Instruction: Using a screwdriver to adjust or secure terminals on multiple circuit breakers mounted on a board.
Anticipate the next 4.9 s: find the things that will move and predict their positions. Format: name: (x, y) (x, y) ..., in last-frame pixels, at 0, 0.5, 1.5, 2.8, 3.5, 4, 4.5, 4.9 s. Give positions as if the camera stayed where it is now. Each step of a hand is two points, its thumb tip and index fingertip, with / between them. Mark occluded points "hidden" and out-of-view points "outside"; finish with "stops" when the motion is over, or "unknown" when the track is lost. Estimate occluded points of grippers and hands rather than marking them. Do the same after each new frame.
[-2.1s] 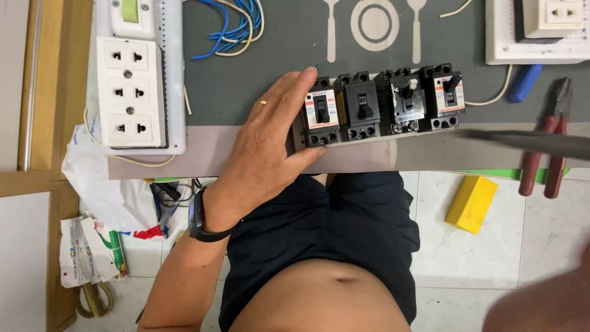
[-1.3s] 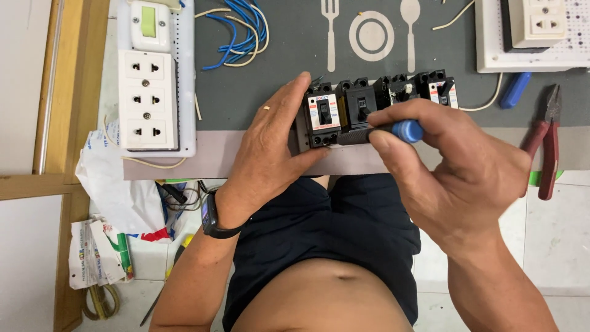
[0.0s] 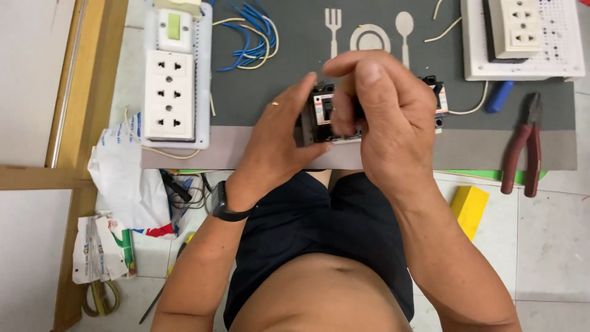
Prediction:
screwdriver with dark handle and blue cap: (360, 109) (362, 103) hidden hidden (347, 134) (349, 119) (351, 107) (347, 107)
left hand: (331, 146)/(312, 77) (329, 148)/(313, 76) (336, 139)/(316, 76) (335, 142)/(318, 80) (330, 131)/(320, 112) (330, 140)/(316, 80) (331, 146)/(313, 76) (332, 146)/(317, 74)
right hand: (368, 66)/(329, 74) (364, 51)/(325, 76) (317, 73)/(349, 129) (361, 45)/(353, 111) (348, 74)/(351, 108) (350, 100)/(349, 93) (352, 107)/(343, 91) (349, 106)/(327, 87)

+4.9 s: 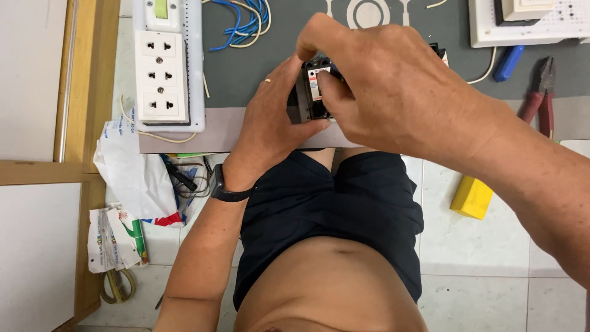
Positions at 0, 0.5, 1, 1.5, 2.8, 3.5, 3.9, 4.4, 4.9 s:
screwdriver with dark handle and blue cap: (336, 74) (340, 73) (348, 61) (338, 73) (343, 73) (346, 75) (343, 76) (338, 77) (350, 65)
right hand: (338, 73)/(313, 53) (318, 74)/(335, 58) (329, 50)/(346, 49) (328, 66)/(322, 54) (323, 55)/(339, 61) (328, 72)/(330, 65) (325, 71)/(336, 64) (320, 66)/(320, 64) (332, 69)/(333, 53)

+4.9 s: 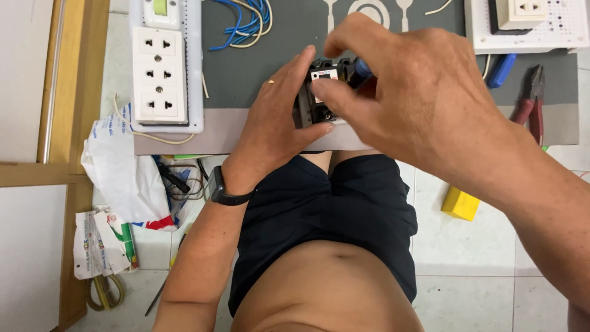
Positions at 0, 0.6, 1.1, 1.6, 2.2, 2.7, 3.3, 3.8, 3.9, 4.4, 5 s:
screwdriver with dark handle and blue cap: (358, 72) (371, 69) (402, 19) (376, 16) hidden hidden hidden outside hidden hidden hidden
left hand: (332, 126)/(311, 51) (335, 121)/(309, 46) (332, 122)/(307, 43) (336, 120)/(309, 49) (337, 118)/(307, 46) (334, 114)/(307, 43) (334, 109)/(312, 50) (313, 140)/(298, 94) (325, 136)/(298, 72) (333, 126)/(308, 63) (330, 125)/(309, 68)
right hand: (340, 75)/(341, 59) (355, 72)/(339, 40) (391, 19)/outside (361, 18)/outside outside outside outside outside outside outside outside/(313, 12)

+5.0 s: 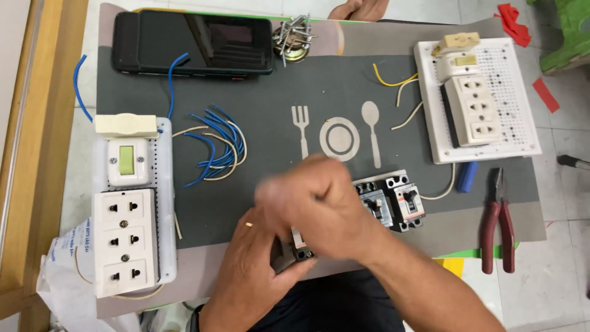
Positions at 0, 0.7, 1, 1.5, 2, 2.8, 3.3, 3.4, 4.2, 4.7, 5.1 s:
screwdriver with dark handle and blue cap: hidden (319, 198) (318, 200) (315, 204) (313, 208) hidden hidden hidden hidden (301, 220) (307, 216)
left hand: (311, 258)/(285, 207) (309, 262)/(277, 199) (310, 262)/(275, 197) (314, 265)/(279, 196) (313, 264)/(278, 197) (318, 267)/(292, 213) (319, 272)/(293, 207) (318, 275)/(288, 201) (316, 269)/(283, 197) (313, 267)/(278, 197) (316, 268)/(291, 200)
right hand: (263, 184)/(287, 219) (295, 181)/(307, 181) (300, 195)/(284, 181) (302, 201)/(277, 179) (289, 202)/(299, 185) (309, 221)/(273, 199) (274, 203)/(283, 182) (279, 200)/(280, 188) (308, 211)/(277, 190) (310, 222)/(266, 205) (292, 220)/(270, 193)

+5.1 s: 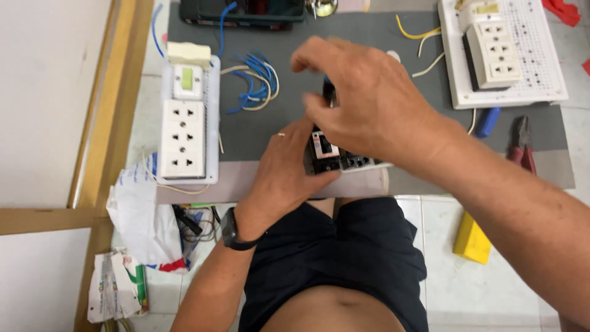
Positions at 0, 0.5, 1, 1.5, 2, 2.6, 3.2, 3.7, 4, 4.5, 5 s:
screwdriver with dark handle and blue cap: (329, 92) (342, 94) (355, 96) (452, 70) (505, 189) (478, 173) (483, 149) (487, 155) (452, 122) (411, 116) (415, 108)
black circuit breaker with white label: (324, 148) (324, 148) (336, 152) (308, 91) (339, 37) (329, 26) (341, 26) (327, 28) stops
white perforated board with mounted breakers: (358, 162) (358, 162) (358, 162) (358, 162) (358, 162) (358, 162) (358, 162) (358, 162) (382, 131) (382, 132) (386, 139)
left hand: (336, 175)/(318, 109) (350, 166)/(340, 138) (346, 169)/(325, 94) (327, 123)/(305, 63) (339, 63)/(346, 13) (325, 49)/(336, 4) (338, 45)/(344, 9) (360, 174)/(335, 93) (365, 170)/(348, 120) (371, 157)/(349, 114) (366, 162)/(348, 114)
right hand: (317, 95)/(302, 71) (318, 110)/(299, 74) (350, 95)/(330, 72) (455, 48)/(460, 44) (534, 175)/(530, 165) (507, 158)/(503, 149) (508, 147)/(511, 130) (521, 146)/(506, 142) (476, 108)/(473, 104) (415, 105)/(422, 96) (407, 87)/(418, 78)

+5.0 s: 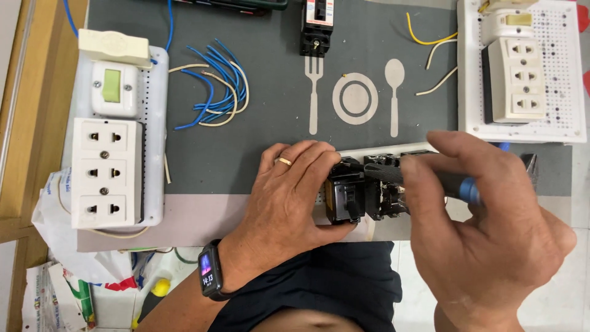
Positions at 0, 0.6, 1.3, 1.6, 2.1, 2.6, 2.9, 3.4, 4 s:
screwdriver with dark handle and blue cap: (429, 180) (399, 121) (349, 148) (351, 190) (360, 176) (352, 169) (351, 173) hidden hidden
white perforated board with mounted breakers: (380, 184) (368, 181) (364, 188) stops
left hand: (354, 215)/(337, 159) (350, 210)/(333, 161) (307, 225)/(269, 147) (265, 159)/(285, 147) (242, 120)/(253, 111) (362, 231)/(334, 147) (359, 229)/(336, 146) (363, 232)/(348, 170) (363, 227)/(348, 157)
right hand: (421, 146)/(440, 139) (368, 121)/(350, 111) (360, 93)/(325, 86) (332, 119)/(303, 121) (367, 88)/(327, 80) (344, 78)/(377, 75) (355, 120)/(368, 108) (358, 133)/(349, 112) (374, 141)/(348, 124)

